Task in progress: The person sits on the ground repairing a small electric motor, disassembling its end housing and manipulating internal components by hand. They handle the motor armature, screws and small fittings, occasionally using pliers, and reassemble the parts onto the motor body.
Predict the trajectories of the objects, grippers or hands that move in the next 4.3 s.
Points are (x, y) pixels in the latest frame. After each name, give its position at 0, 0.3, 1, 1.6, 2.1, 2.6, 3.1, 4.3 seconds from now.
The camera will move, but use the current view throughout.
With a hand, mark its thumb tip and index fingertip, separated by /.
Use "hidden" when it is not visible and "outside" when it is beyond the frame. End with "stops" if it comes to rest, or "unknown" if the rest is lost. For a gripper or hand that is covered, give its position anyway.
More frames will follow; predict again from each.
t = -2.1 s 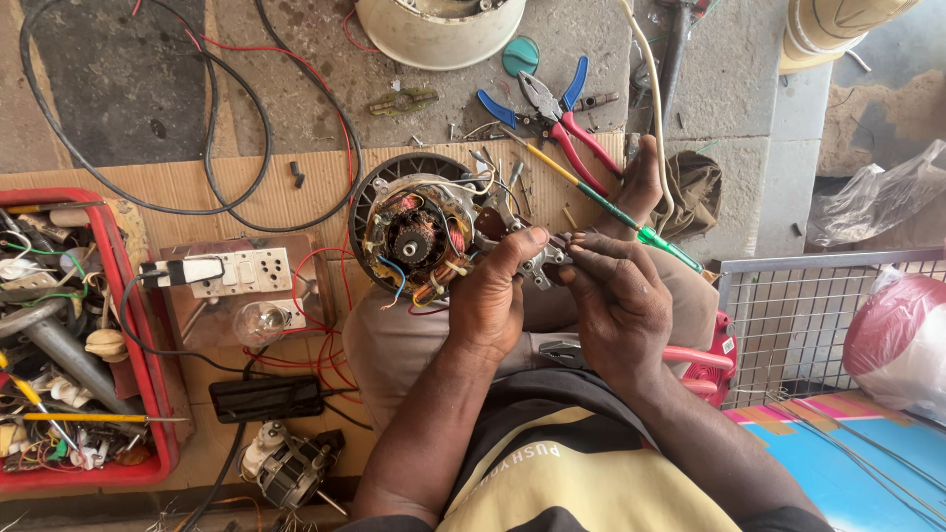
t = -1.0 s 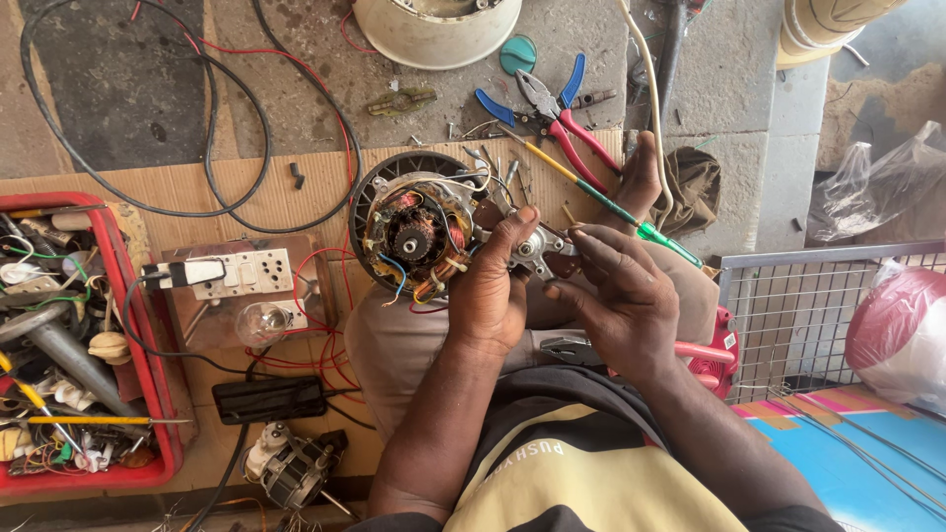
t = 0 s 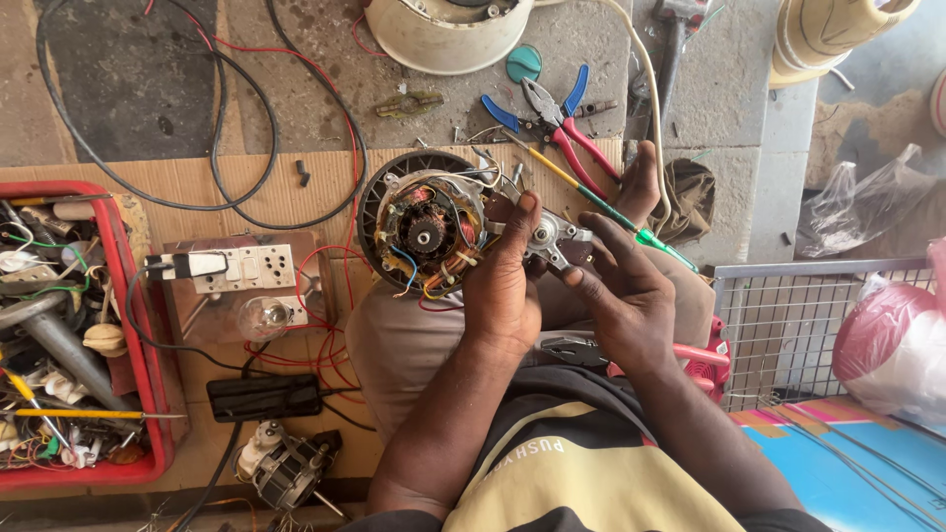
metal motor end bracket with brown plate: (547, 238) (550, 234) (545, 228) (518, 247) (519, 249) (517, 241) (525, 231) (536, 197)
left hand: (526, 210)/(516, 202) (531, 206)/(514, 188) (519, 201)/(515, 189) (506, 247)/(529, 247) (517, 251)/(532, 244) (523, 243)/(531, 233) (505, 204)/(518, 197) (532, 196)/(531, 187)
right hand: (572, 276)/(591, 216) (575, 268)/(589, 216) (572, 262)/(578, 213) (554, 287)/(571, 254) (552, 275)/(566, 253) (557, 269)/(568, 248) (565, 236)/(570, 208) (586, 196)/(583, 184)

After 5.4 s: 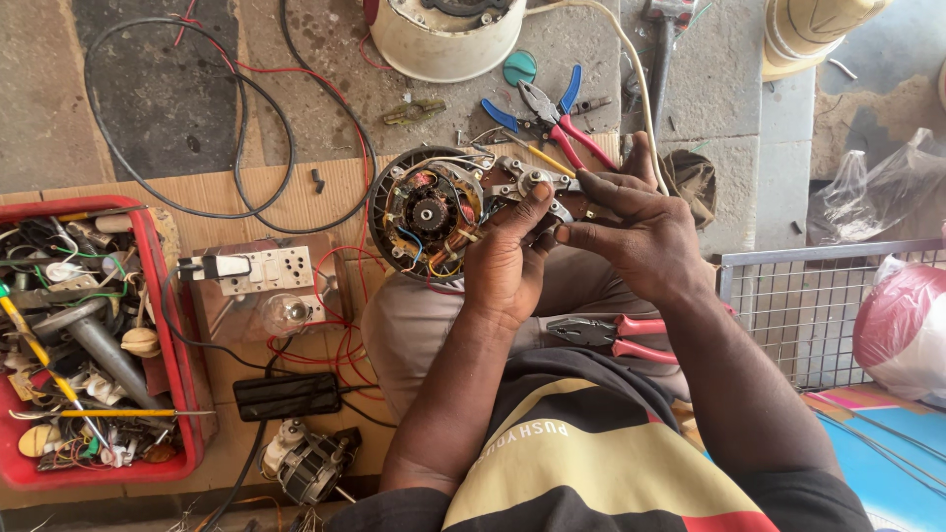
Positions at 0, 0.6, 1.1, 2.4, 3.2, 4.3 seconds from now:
metal motor end bracket with brown plate: (535, 189) (540, 191) (506, 221) (539, 222) (544, 171) (549, 170)
small flat silver blade: hidden hidden (493, 155) (566, 114) (555, 171) (573, 140)
left hand: (536, 197)/(532, 191) (504, 181)/(521, 181) (458, 216)/(495, 220) (500, 228)/(524, 235) (510, 172)/(541, 179) (509, 172)/(543, 178)
right hand: (566, 236)/(584, 175) (595, 237)/(599, 183) (510, 215)/(524, 191) (564, 143)/(571, 136) (590, 181)/(581, 158) (602, 147)/(601, 124)

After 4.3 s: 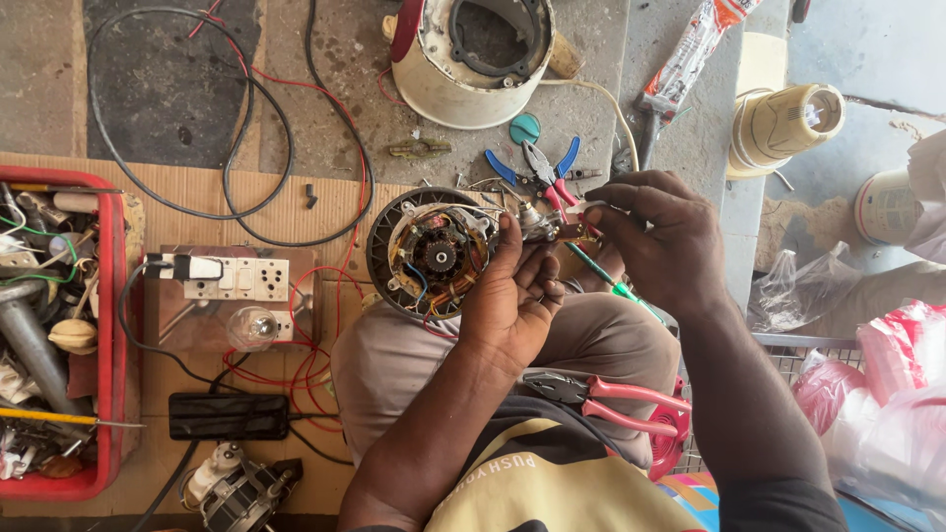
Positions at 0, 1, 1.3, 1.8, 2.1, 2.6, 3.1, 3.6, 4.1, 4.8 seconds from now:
metal motor end bracket with brown plate: (541, 226) (538, 235) (536, 234) (479, 240) (468, 244) (509, 276) (509, 276) (529, 256) (540, 251) (550, 253)
small flat silver blade: (582, 208) (577, 217) (576, 214) (559, 201) (560, 196) (513, 210) (499, 206) stops
small metal brush holder clip: hidden hidden hidden hidden hidden hidden hidden (579, 237) (575, 270) (574, 276)
left hand: (505, 222)/(533, 232) (500, 231)/(530, 242) (499, 231)/(531, 242) (438, 235)/(467, 243) (436, 238)/(462, 237) (463, 269)/(489, 274) (468, 276)/(494, 275) (503, 260)/(517, 260) (512, 253)/(521, 252) (519, 256)/(529, 254)
right hand: (596, 216)/(597, 195) (595, 226)/(588, 209) (593, 224)/(587, 209) (526, 225)/(525, 207) (555, 200)/(554, 188) (497, 212)/(489, 214) (477, 262)/(507, 240) (573, 236)/(578, 209) (582, 293)/(604, 237) (581, 294)/(597, 236)

